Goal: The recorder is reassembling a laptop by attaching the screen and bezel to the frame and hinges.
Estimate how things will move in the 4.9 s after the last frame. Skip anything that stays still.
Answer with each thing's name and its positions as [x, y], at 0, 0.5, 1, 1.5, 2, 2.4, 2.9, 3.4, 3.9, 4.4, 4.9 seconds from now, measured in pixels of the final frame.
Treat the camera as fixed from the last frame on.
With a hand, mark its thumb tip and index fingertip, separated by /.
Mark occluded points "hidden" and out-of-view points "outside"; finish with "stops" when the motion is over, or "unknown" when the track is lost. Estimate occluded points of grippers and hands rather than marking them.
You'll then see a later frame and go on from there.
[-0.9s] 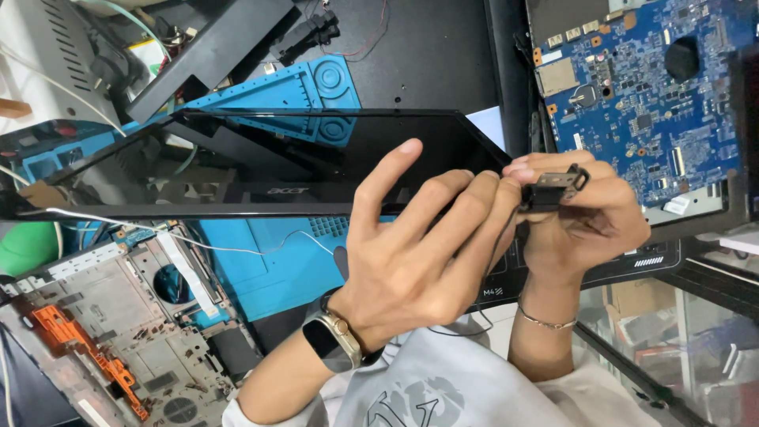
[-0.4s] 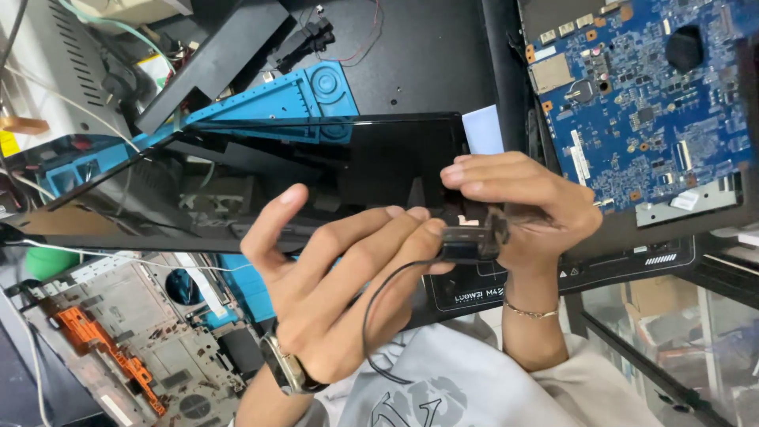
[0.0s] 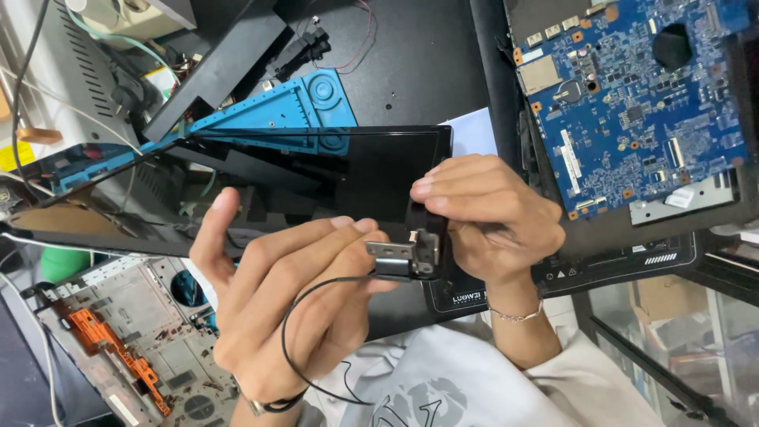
black Acer laptop screen assembly with bezel and hinges: [270, 190] [270, 191] [269, 201] [271, 200] [276, 190] [271, 187] [281, 196] [287, 199] [285, 202] [271, 204] [258, 214]
left hand: [369, 254]/[362, 253] [411, 273]/[428, 300] [391, 293]/[416, 260] [398, 296]/[430, 283] [401, 283]/[417, 276] [374, 241]/[347, 209] [378, 257]/[372, 228] [309, 256]/[311, 246] [305, 262]/[293, 248] [300, 257]/[293, 243] [239, 259]/[240, 249]
right hand: [435, 194]/[439, 196] [408, 237]/[423, 223] [422, 254]/[429, 227] [420, 257]/[433, 232] [442, 237]/[442, 210] [457, 215]/[458, 207] [474, 232]/[473, 209] [474, 228]/[477, 216] [475, 243]/[496, 208] [365, 241]/[341, 227] [366, 226]/[341, 223]

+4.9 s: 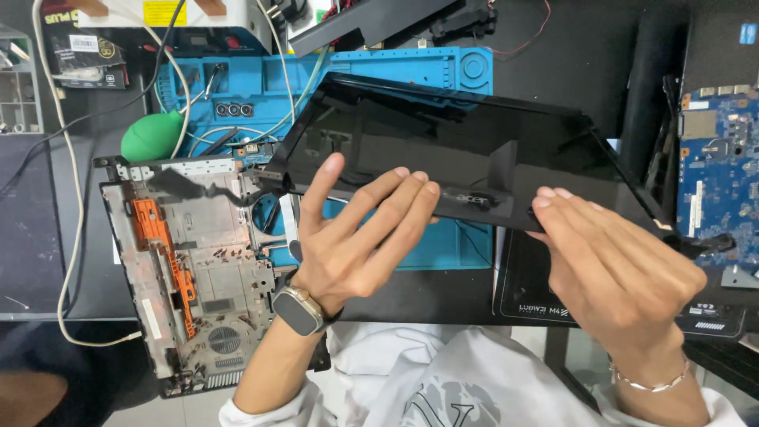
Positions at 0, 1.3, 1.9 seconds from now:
black Acer laptop screen assembly with bezel and hinges: [457, 154] [451, 168] [454, 175]
left hand: [409, 193]/[425, 182] [388, 227]/[399, 211] [402, 250]/[412, 240]
right hand: [566, 208]/[549, 195] [463, 227]/[434, 203] [442, 250]/[431, 239]

